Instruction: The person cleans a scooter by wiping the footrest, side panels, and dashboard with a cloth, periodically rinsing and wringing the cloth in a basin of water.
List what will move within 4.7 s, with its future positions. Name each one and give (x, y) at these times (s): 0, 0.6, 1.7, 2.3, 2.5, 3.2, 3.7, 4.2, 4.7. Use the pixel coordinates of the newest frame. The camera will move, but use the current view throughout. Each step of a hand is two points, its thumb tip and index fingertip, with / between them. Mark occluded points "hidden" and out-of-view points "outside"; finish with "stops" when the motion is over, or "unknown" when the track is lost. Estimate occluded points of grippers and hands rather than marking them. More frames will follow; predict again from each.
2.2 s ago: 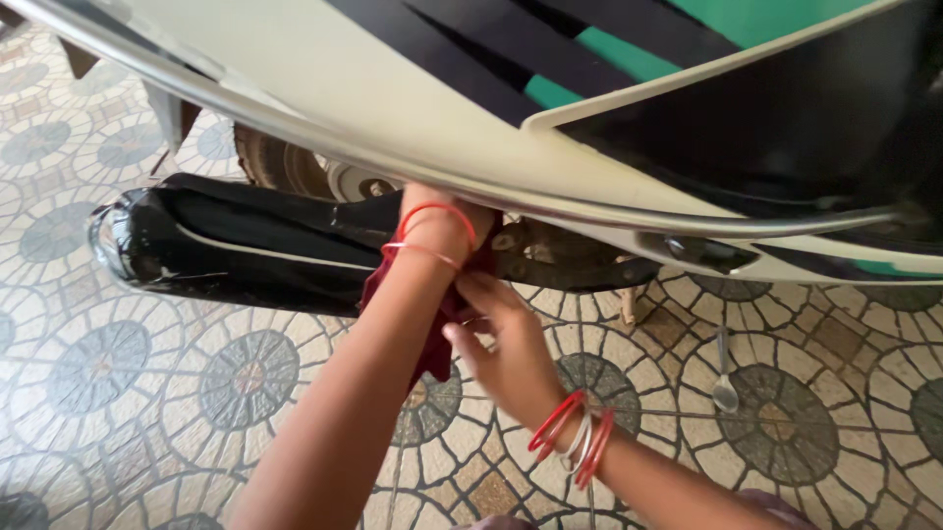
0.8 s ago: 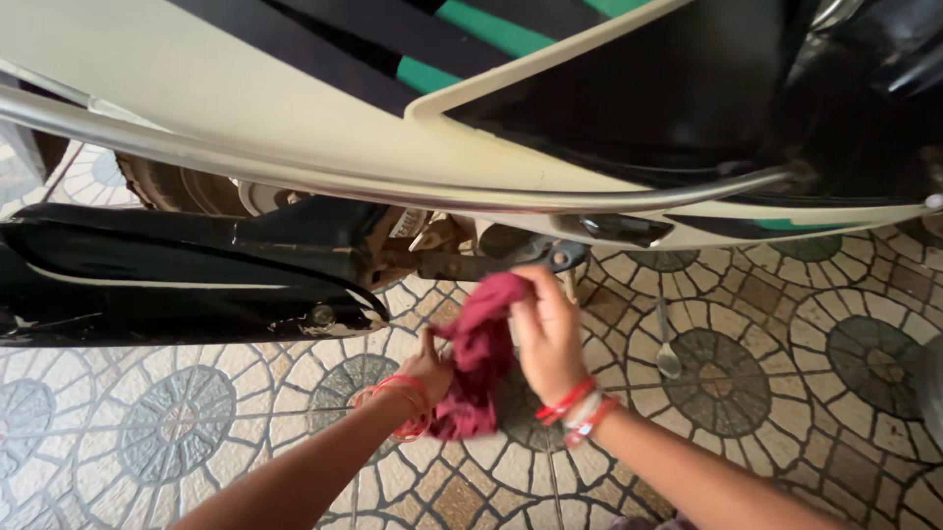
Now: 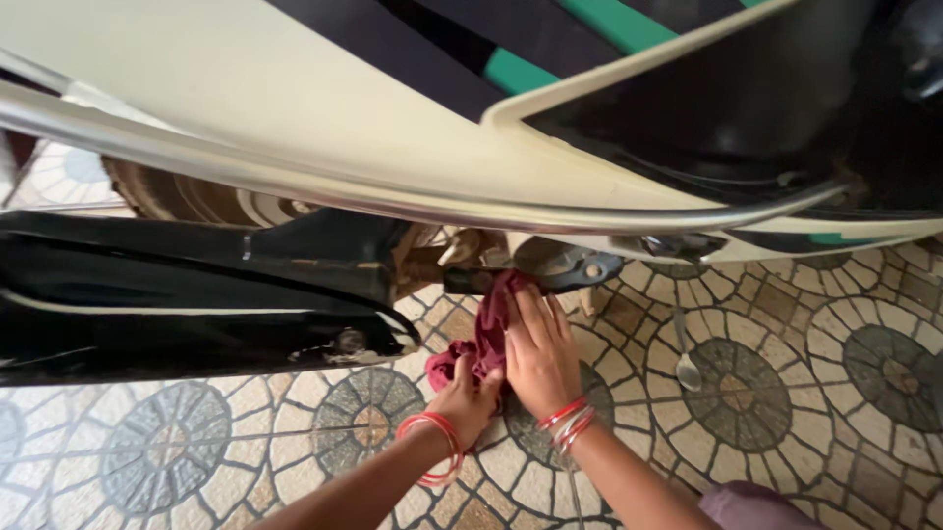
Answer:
maroon cloth: (483, 336) (466, 371) (453, 341) (491, 354) (478, 354) (479, 358) (785, 401) outside outside
round steel basin: hidden (870, 384) (870, 384) (870, 384) (870, 384) (870, 384) (870, 384) (870, 384) outside
left hand: (491, 374)/(467, 362) (515, 399)/(506, 354) (460, 380)/(445, 325) (536, 390)/(534, 344) (481, 396)/(489, 355) (503, 419)/(494, 390) (719, 436)/(708, 412) outside (915, 488)/outside
right hand: (505, 328)/(508, 295) (512, 354)/(505, 309) (443, 337)/(420, 286) (508, 349)/(503, 309) (485, 348)/(472, 309) (505, 371)/(473, 350) (906, 457)/(914, 394) outside outside

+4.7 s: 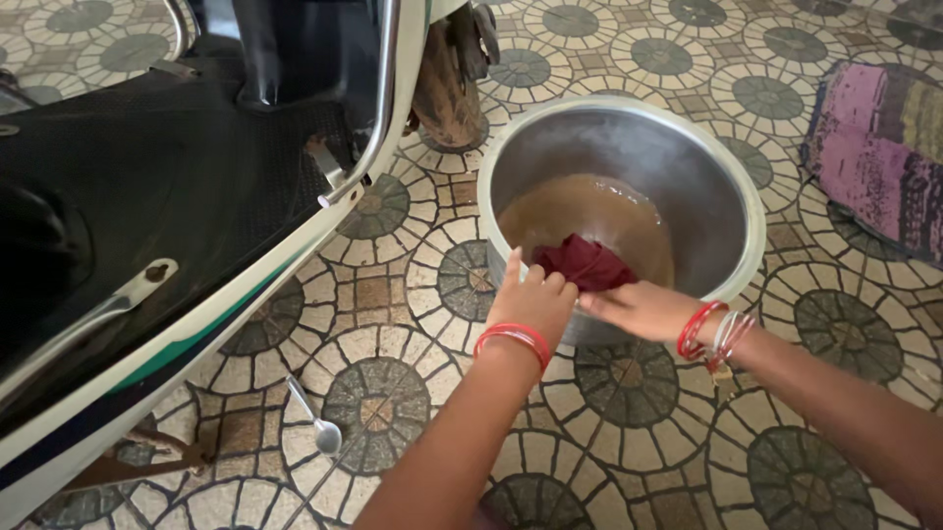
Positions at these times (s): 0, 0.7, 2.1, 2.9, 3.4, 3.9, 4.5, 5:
maroon cloth: (585, 265) (522, 407) (542, 392) (620, 356) (585, 288) (549, 342) (582, 356) (566, 372)
round steel basin: (620, 213) (562, 354) (552, 365) (569, 371) stops
left hand: (550, 326)/(565, 288) (507, 496)/(501, 483) (514, 461)/(489, 441) (557, 351)/(555, 325) (519, 278)/(532, 257) (437, 294)/(506, 289) (626, 351)/(579, 333) (545, 328)/(550, 330)
right hand: (588, 303)/(598, 316) (512, 423)/(479, 358) (533, 394)/(515, 349) (729, 338)/(737, 324) (609, 346)/(607, 306) (584, 393)/(580, 329) (631, 297)/(571, 340) (575, 342)/(595, 349)

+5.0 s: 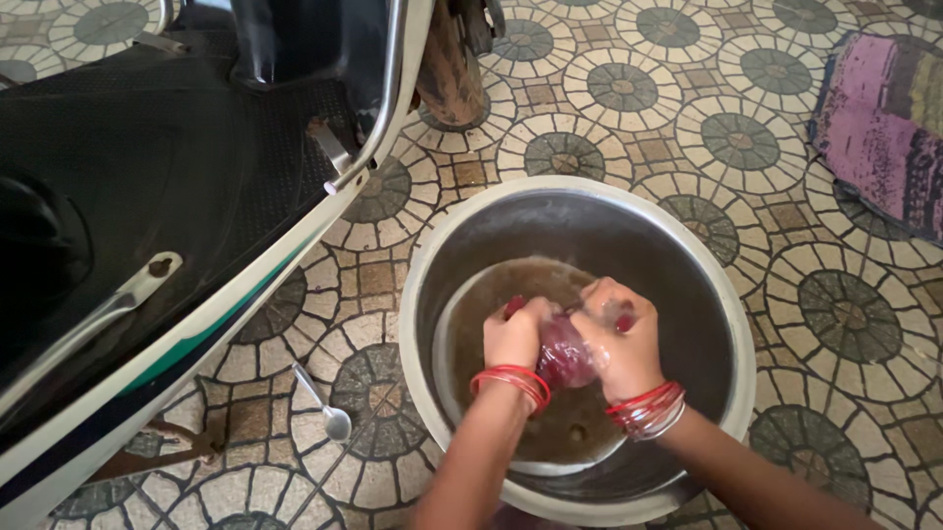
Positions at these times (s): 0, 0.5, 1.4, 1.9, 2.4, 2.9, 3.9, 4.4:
maroon cloth: (564, 347) (548, 338) (532, 323) (526, 316) (567, 314) (586, 381) (578, 344) (495, 277)
left hand: (544, 304)/(549, 306) (545, 271)/(569, 305) (570, 346)/(560, 333) (539, 269)/(515, 286) (624, 324)/(582, 291) (575, 277)/(596, 256) (557, 299)/(564, 322) (510, 290)/(493, 218)
right hand: (573, 319)/(594, 325) (557, 357)/(539, 367) (524, 431)/(512, 417) (581, 356)/(577, 315) (614, 292)/(593, 278) (552, 388)/(574, 392) (589, 316)/(588, 274) (611, 261)/(571, 285)

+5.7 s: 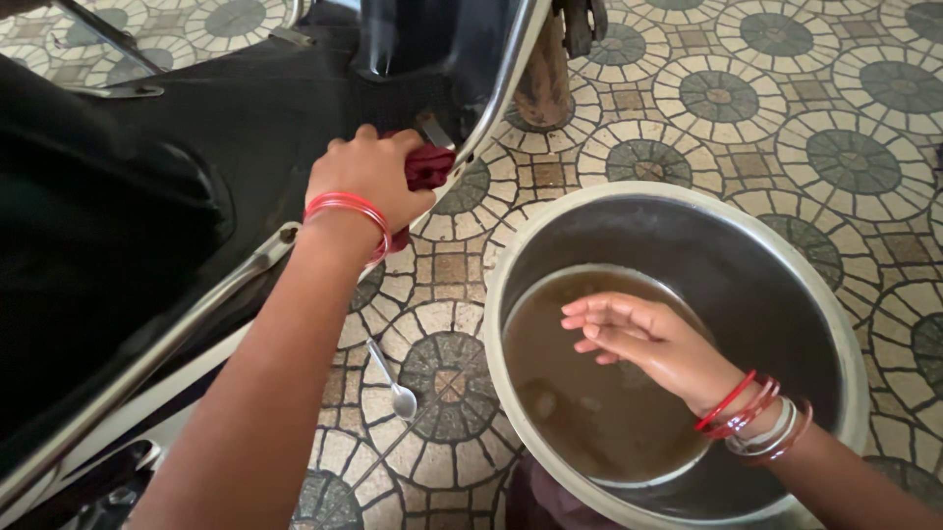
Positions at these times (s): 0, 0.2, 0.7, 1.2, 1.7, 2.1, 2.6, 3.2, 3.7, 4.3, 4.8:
maroon cloth: (417, 177) (395, 210) (520, 304) (729, 300) outside hidden hidden hidden hidden hidden hidden
left hand: (425, 194)/(418, 149) (415, 217)/(409, 175) (519, 250)/(542, 251) (696, 259)/(707, 230) outside unknown
right hand: (597, 329)/(572, 315) (594, 335)/(569, 318) (576, 340)/(573, 264) (713, 305)/(692, 281) outside unknown

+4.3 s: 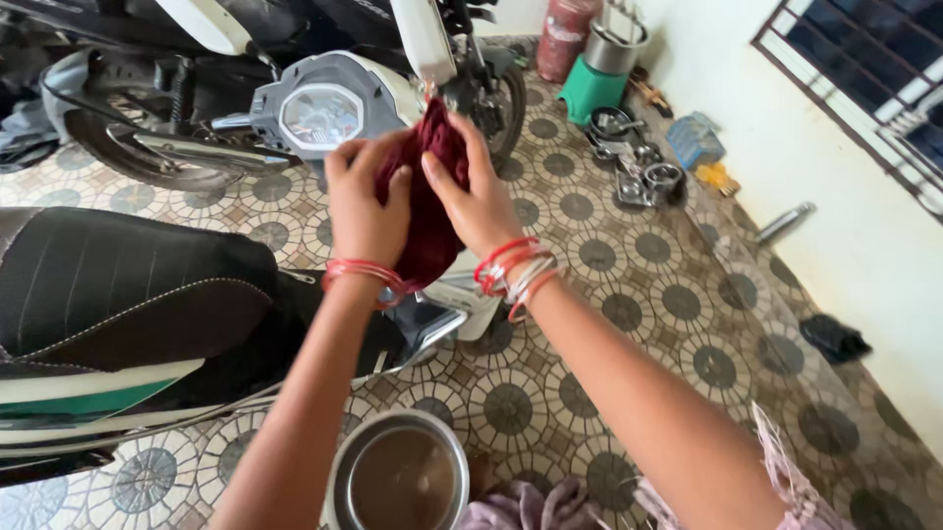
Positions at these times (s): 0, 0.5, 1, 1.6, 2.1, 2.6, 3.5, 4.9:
maroon cloth: (423, 191) (434, 168) (361, 105) (347, 124) (284, 97) (296, 94) (257, 97) (324, 83)
left hand: (407, 176)/(403, 136) (440, 187)/(405, 150) (399, 109)/(345, 79) (383, 110)/(340, 78) (311, 76)/(282, 55) (319, 80)/(297, 63) (281, 99)/(273, 71) (344, 93)/(341, 41)
right hand: (428, 160)/(452, 114) (431, 142)/(410, 100) (454, 91)/(449, 84) (400, 196)/(375, 154) (432, 213)/(381, 187) (437, 194)/(396, 177) (408, 197)/(350, 161) (357, 78)/(366, 36)

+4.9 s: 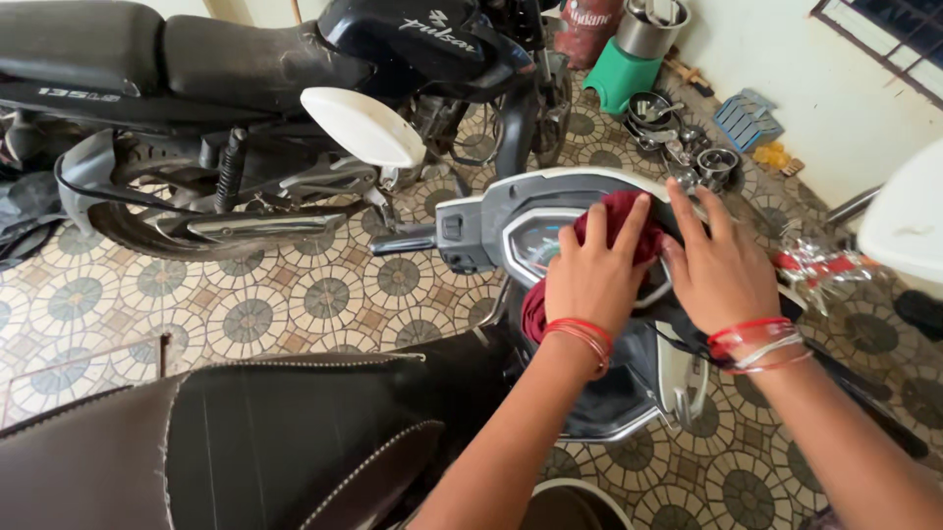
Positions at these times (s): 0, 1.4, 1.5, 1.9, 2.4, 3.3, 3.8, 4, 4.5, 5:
maroon cloth: (601, 250) (503, 217) (500, 224) (474, 228) (361, 240) (527, 227) (778, 319) (673, 246) (815, 380) (683, 351)
left hand: (632, 262)/(637, 197) (525, 229)/(504, 187) (519, 244)/(506, 196) (494, 256)/(481, 206) (384, 226)/(371, 207) (544, 233)/(517, 184) (758, 357)/(801, 281) (669, 229)/(671, 173) (771, 394)/(814, 338) (639, 358)/(656, 310)
right hand: (659, 244)/(668, 185) (564, 231)/(554, 180) (565, 230)/(554, 178) (563, 229)/(551, 180) (558, 228)/(546, 180) (724, 309)/(717, 249) (773, 387)/(836, 281) (766, 394)/(826, 287) (802, 393)/(851, 305) (796, 414)/(838, 321)

